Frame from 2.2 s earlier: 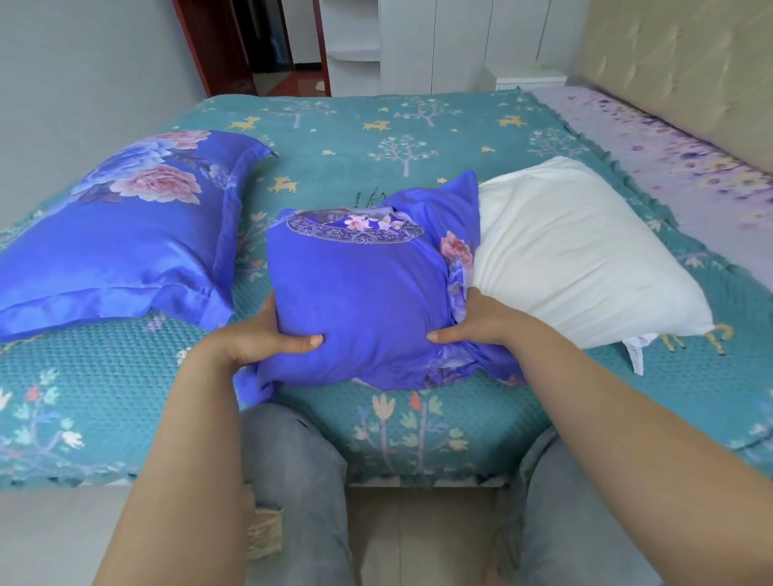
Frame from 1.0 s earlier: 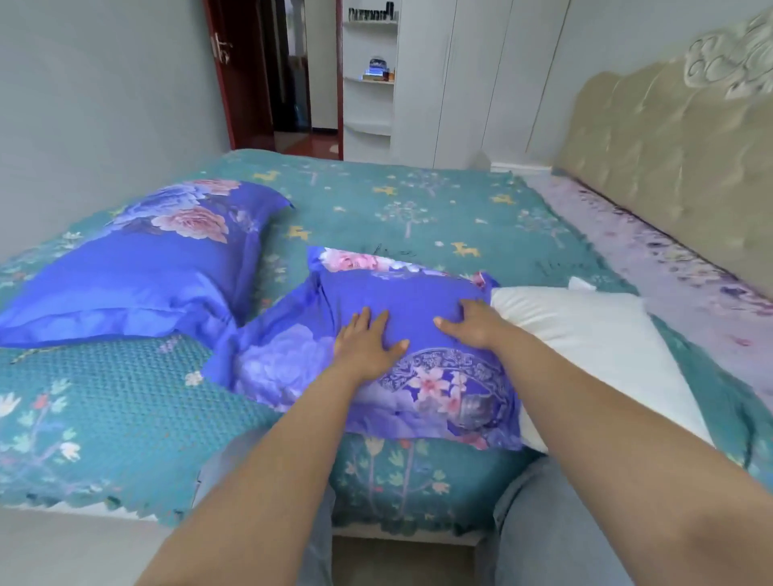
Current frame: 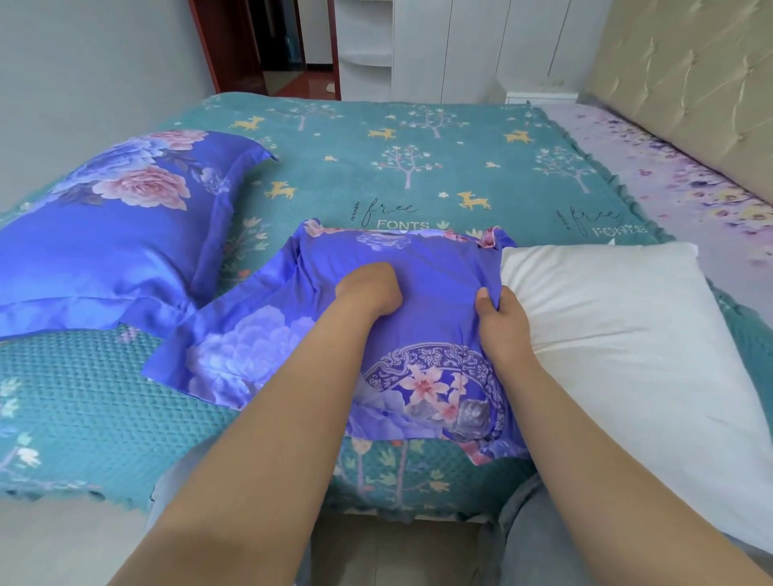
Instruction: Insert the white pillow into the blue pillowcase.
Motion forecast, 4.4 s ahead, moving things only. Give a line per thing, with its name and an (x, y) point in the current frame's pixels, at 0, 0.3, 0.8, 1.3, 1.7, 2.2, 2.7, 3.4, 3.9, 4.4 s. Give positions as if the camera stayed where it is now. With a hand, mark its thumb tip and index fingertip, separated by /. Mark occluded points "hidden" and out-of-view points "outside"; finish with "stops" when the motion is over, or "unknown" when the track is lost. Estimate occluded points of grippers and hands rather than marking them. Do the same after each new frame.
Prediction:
blue floral pillowcase: (393, 332) (398, 326) (394, 331) (379, 335) (406, 337) (416, 332) (420, 350) (399, 312) (385, 321) (378, 328)
white pillow: (610, 344) (610, 344) (610, 344) (610, 344) (606, 255) (668, 250) (687, 288) outside (658, 366) (730, 435)
left hand: (386, 282)/(380, 279) (419, 263)/(407, 235) (402, 257)/(391, 243) (376, 240)/(350, 246) (411, 232)/(393, 232) (423, 205)/(420, 212) (454, 252)/(446, 257) (269, 191)/(266, 207) (260, 265)/(244, 254) (263, 303)/(249, 310)
right hand: (482, 288)/(480, 308) (537, 291)/(521, 295) (465, 237)/(485, 239) (469, 243)/(468, 239) (507, 230)/(498, 232) (508, 233)/(485, 251) (482, 265)/(474, 272) (535, 193)/(523, 215) (559, 218)/(560, 223) (486, 306)/(503, 322)

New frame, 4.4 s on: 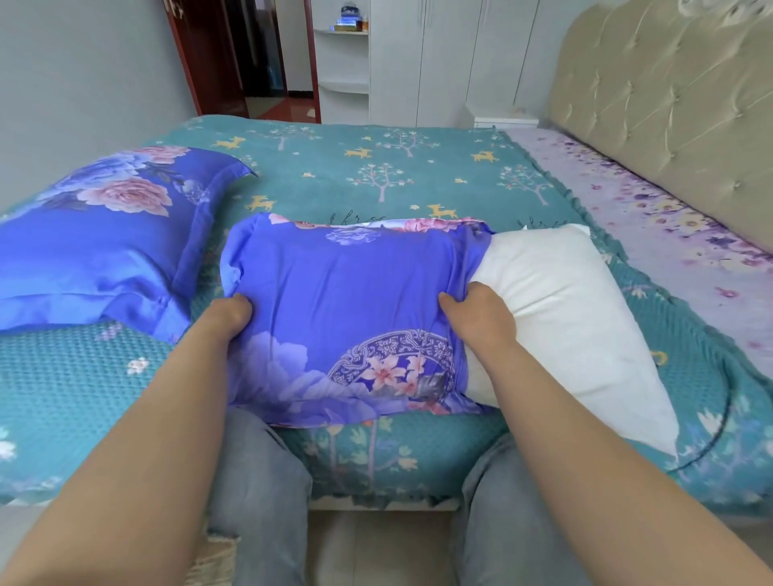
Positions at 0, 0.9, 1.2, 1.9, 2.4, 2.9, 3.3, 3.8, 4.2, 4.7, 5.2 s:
blue floral pillowcase: (348, 317) (344, 287) (334, 299) (335, 306) (329, 304) (350, 305) (349, 278) (341, 282) (339, 230) (328, 342) (346, 340)
white pillow: (562, 320) (557, 318) (517, 281) (527, 287) (518, 256) (545, 272) (552, 289) (546, 298) (678, 209) (526, 278) (506, 268)
left hand: (241, 297)/(228, 306) (254, 257)/(225, 266) (221, 281)/(193, 299) (228, 276)/(207, 269) (301, 263)/(281, 245) (334, 297)/(310, 257) (380, 369)/(383, 288) (337, 346)/(365, 290) (274, 164)/(278, 156) (353, 291)/(328, 285) (371, 247)/(356, 236)
right hand: (442, 292)/(458, 307) (436, 312)/(439, 320) (455, 298)/(463, 318) (460, 272)/(476, 294) (425, 230)/(437, 227) (482, 252)/(500, 268) (506, 296)/(519, 315) (462, 349)/(485, 290) (544, 149)/(543, 153) (382, 272)/(393, 295) (397, 240)/(410, 240)

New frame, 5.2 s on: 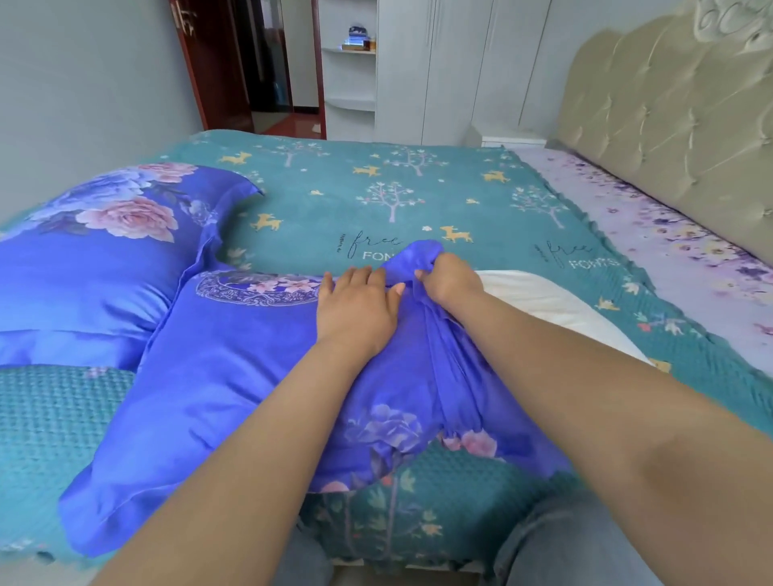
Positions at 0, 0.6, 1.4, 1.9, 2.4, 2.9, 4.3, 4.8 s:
blue floral pillowcase: (362, 384) (369, 351) (365, 348) (342, 338) (319, 331) (392, 346) (417, 354) (399, 360)
white pillow: (543, 308) (581, 318) (593, 349) (533, 325) (557, 329) (540, 288) hidden hidden
left hand: (395, 284)/(377, 268) (376, 291)/(355, 267) (243, 259)/(238, 269) (338, 280)/(323, 264) (408, 314)/(399, 288) (385, 322)/(381, 295) (456, 289)/(440, 267) (461, 340)/(429, 279)
right hand: (419, 271)/(432, 271) (513, 290)/(518, 292) (501, 279)/(499, 288) (388, 317)/(451, 282) (491, 343)/(494, 338) (593, 339)/(617, 372) (578, 294)/(577, 293) (532, 260)/(519, 280)

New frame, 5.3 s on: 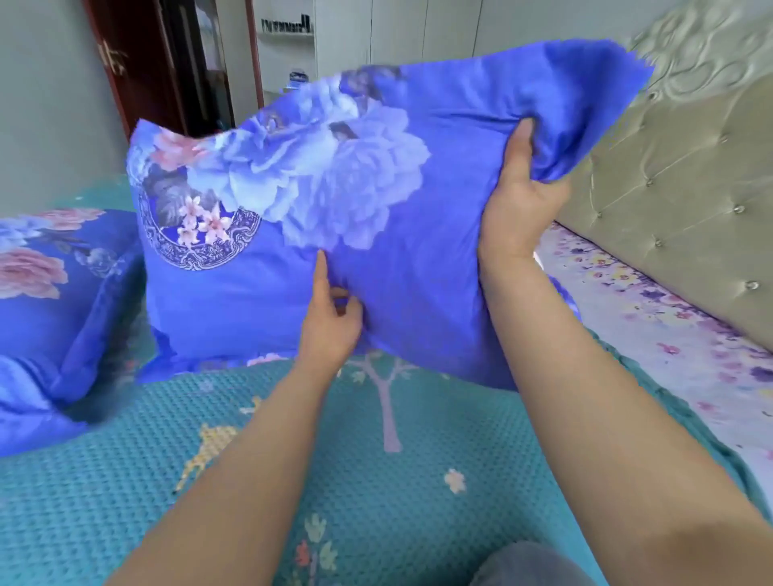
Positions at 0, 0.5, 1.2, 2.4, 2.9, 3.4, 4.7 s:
blue floral pillowcase: (356, 217) (264, 290) (276, 294) (291, 293) (278, 296) (283, 295) (309, 430)
white pillow: hidden (364, 354) (354, 377) (347, 381) (355, 376) (343, 384) (369, 331)
left hand: (356, 293)/(326, 253) (286, 323)/(254, 342) (286, 348)/(266, 363) (236, 442)/(242, 451) (200, 443)/(174, 463) (238, 400)/(248, 436) (286, 390)/(275, 356)
right hand: (522, 118)/(515, 137) (345, 427)/(324, 424) (393, 318)/(440, 308) (263, 464)/(227, 396) (281, 412)/(280, 382) (235, 503)/(264, 410) (338, 314)/(340, 312)

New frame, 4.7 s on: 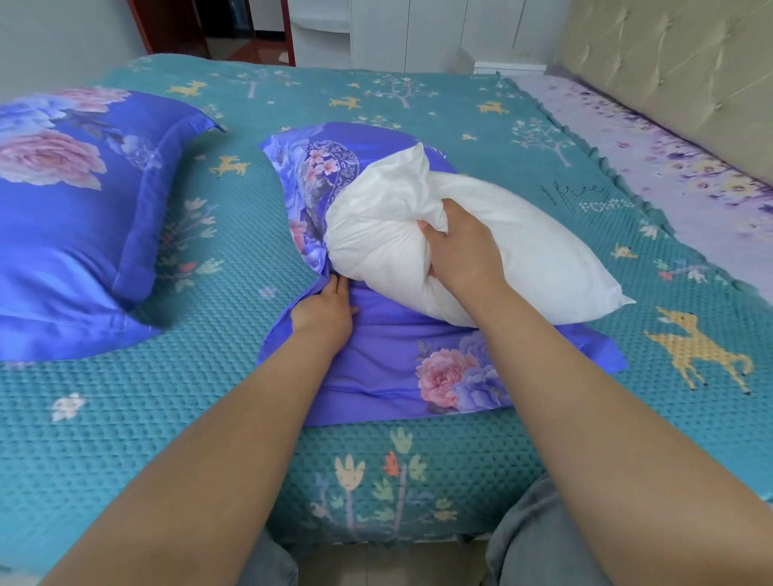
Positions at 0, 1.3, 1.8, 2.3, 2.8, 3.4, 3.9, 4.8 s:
blue floral pillowcase: (380, 344) (388, 344) (391, 332) (378, 342) (375, 346) (394, 351) (447, 343) (440, 331)
white pillow: (465, 236) (453, 215) (473, 227) (499, 248) (478, 246) (467, 267) (432, 248) (419, 242)
left hand: (354, 302)/(339, 264) (362, 276)/(346, 269) (385, 265)/(377, 260) (386, 292)/(374, 298) (398, 290)/(390, 287) (413, 298)/(382, 271) (459, 212)/(441, 135) (432, 262)/(424, 230)
right hand: (427, 214)/(426, 213) (379, 257)/(374, 261) (407, 281)/(412, 293) (442, 336)/(433, 276) (389, 335)/(395, 332) (567, 249)/(593, 260) (556, 219)/(536, 212) (502, 308)/(512, 302)

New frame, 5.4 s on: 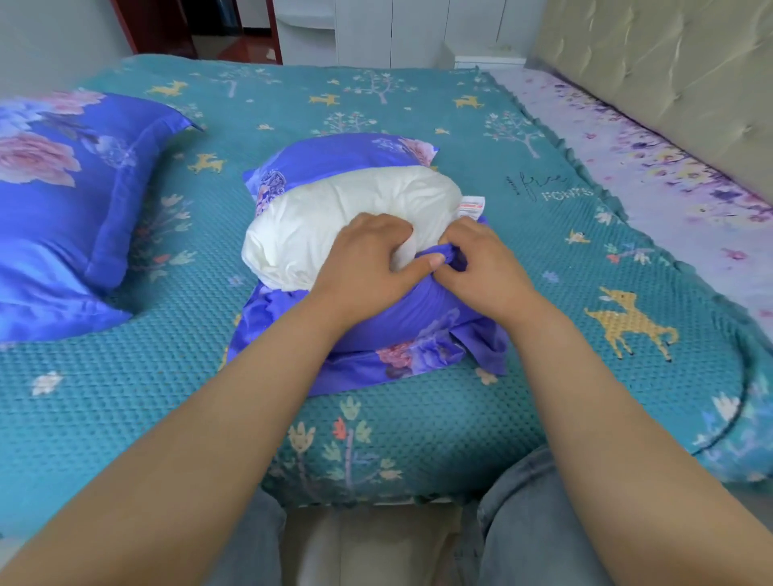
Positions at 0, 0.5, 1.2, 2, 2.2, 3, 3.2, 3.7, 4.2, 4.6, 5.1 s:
blue floral pillowcase: (386, 320) (387, 314) (397, 319) (352, 322) (359, 320) (353, 320) (352, 318) (346, 320) (346, 314) (334, 305) (340, 302)
white pillow: (350, 211) (358, 220) (362, 228) (375, 228) (365, 231) (340, 231) (342, 232) (357, 226) (342, 226) (361, 227) (382, 274)
left hand: (434, 252)/(412, 242) (433, 233)/(450, 262) (387, 301)/(337, 300) (309, 273)/(298, 280) (325, 277)/(305, 259) (323, 313)/(294, 313) (321, 296)/(300, 308) (315, 276)/(317, 312) (307, 319)/(273, 320) (306, 246)/(269, 253) (286, 301)/(267, 293)
right hand: (433, 263)/(442, 259) (438, 257)/(437, 253) (447, 261)/(449, 256) (338, 268)/(353, 265) (347, 250)/(345, 263) (346, 297)/(296, 286) (337, 315)/(308, 310) (314, 257)/(301, 283) (290, 231)/(300, 326) (296, 245)/(281, 271) (301, 288)/(294, 290)

